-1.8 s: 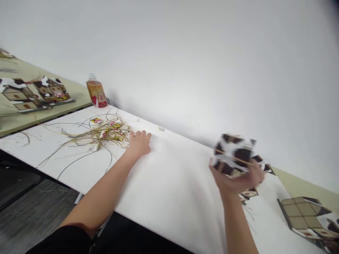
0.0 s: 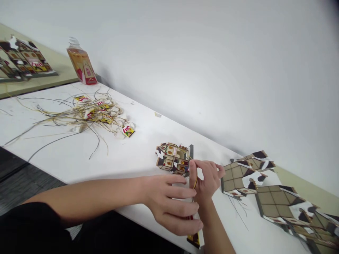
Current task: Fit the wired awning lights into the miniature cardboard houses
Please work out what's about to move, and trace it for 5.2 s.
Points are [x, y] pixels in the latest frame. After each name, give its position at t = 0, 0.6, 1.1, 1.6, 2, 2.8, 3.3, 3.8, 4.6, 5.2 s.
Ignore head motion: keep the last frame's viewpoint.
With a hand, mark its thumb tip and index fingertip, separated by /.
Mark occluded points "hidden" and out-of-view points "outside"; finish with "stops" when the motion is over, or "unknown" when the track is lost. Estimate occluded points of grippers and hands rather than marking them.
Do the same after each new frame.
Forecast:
miniature cardboard house: [174, 158] [174, 158] [174, 158] [174, 158] [174, 158] [180, 157] [180, 156] [181, 159] [183, 160] [178, 157]
wired striped awning light: [194, 238] [193, 235] [194, 225] [191, 212] [179, 208] [176, 200] [179, 204] [178, 208] [174, 213] [176, 206]
left hand: [192, 229]/[194, 226] [188, 225]/[189, 223] [191, 219]/[193, 217] [190, 206]/[192, 203] [186, 207]/[185, 200] [186, 169]/[188, 162] [182, 161]/[185, 162] [180, 156]/[184, 159] [186, 165]/[185, 165] [184, 174]/[181, 180]
right hand: [193, 161]/[193, 164] [213, 154]/[214, 150] [212, 164]/[208, 159] [205, 158]/[202, 156] [202, 162]/[200, 161] [196, 169]/[194, 169] [188, 170]/[189, 165] [194, 161]/[191, 156] [204, 157]/[202, 157] [204, 158]/[202, 154]

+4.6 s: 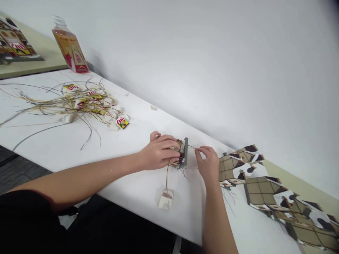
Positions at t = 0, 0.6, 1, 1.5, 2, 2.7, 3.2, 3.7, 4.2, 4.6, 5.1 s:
wired striped awning light: [166, 201] [168, 194] [171, 187] [170, 188] [169, 188] [177, 193] [177, 148] [178, 154] [187, 152] [186, 146] [179, 146]
left hand: [179, 156]/[178, 157] [177, 165]/[174, 171] [179, 162]/[175, 166] [180, 168]/[178, 167] [178, 167]/[178, 170] [178, 179]/[174, 184] [169, 143]/[168, 148] [172, 146]/[171, 151] [175, 146]/[177, 144] [171, 145]/[178, 140] [175, 150]/[179, 142]
right hand: [197, 150]/[195, 150] [197, 151]/[195, 147] [188, 155]/[185, 144] [187, 152]/[183, 149] [188, 150]/[185, 148] [191, 147]/[191, 147] [194, 145]/[193, 143] [177, 160]/[183, 148] [188, 157]/[193, 148] [187, 150]/[191, 144] [181, 152]/[183, 142]

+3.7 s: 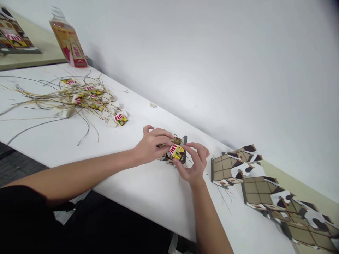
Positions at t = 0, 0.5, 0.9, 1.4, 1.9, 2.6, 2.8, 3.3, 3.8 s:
wired striped awning light: [177, 152] [186, 150] [185, 144] [178, 145] [176, 143] stops
left hand: [171, 144]/[170, 149] [174, 145]/[176, 142] [170, 143]/[177, 138] [174, 148]/[178, 140] [172, 146]/[176, 140] [168, 146]/[175, 142] [166, 147]/[174, 143] [168, 147]/[175, 145] [167, 147]/[173, 146]
right hand: [175, 158]/[182, 147] [186, 155]/[192, 146] [186, 148]/[191, 142] [179, 151]/[183, 140] [180, 156]/[180, 146] [177, 158]/[179, 151] [176, 159]/[179, 152] [176, 159]/[178, 151] [173, 160]/[177, 148]

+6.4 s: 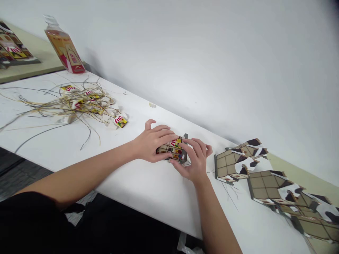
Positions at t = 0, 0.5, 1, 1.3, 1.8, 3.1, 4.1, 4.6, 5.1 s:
left hand: [170, 153]/[178, 139] [163, 163]/[177, 129] [159, 162]/[175, 128] [164, 158]/[175, 125] [166, 157]/[176, 128] [166, 149]/[167, 132] [166, 149]/[170, 134] [168, 158]/[173, 134] [158, 154]/[173, 130]
right hand: [172, 158]/[180, 145] [175, 164]/[193, 133] [172, 165]/[191, 133] [170, 164]/[184, 138] [158, 172]/[162, 154] [192, 159]/[188, 155] [194, 159]/[195, 163] [197, 154]/[199, 159] [200, 150]/[200, 153]

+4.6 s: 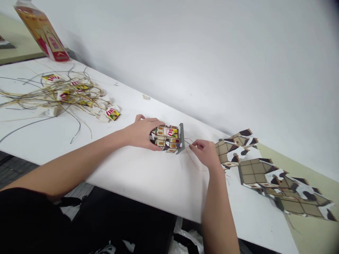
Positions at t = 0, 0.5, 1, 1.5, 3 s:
miniature cardboard house: [166, 138] [161, 139] [160, 132] [160, 129] hidden
wired striped awning light: [172, 133] [167, 135] [166, 128] [165, 125] hidden
left hand: [162, 150]/[167, 126] [152, 146]/[167, 122] [152, 140]/[167, 113] [150, 138]/[165, 110] outside
right hand: [191, 145]/[193, 150] [194, 141]/[194, 144] [193, 140]/[192, 143] [186, 145]/[186, 148] [186, 143]/[187, 140]

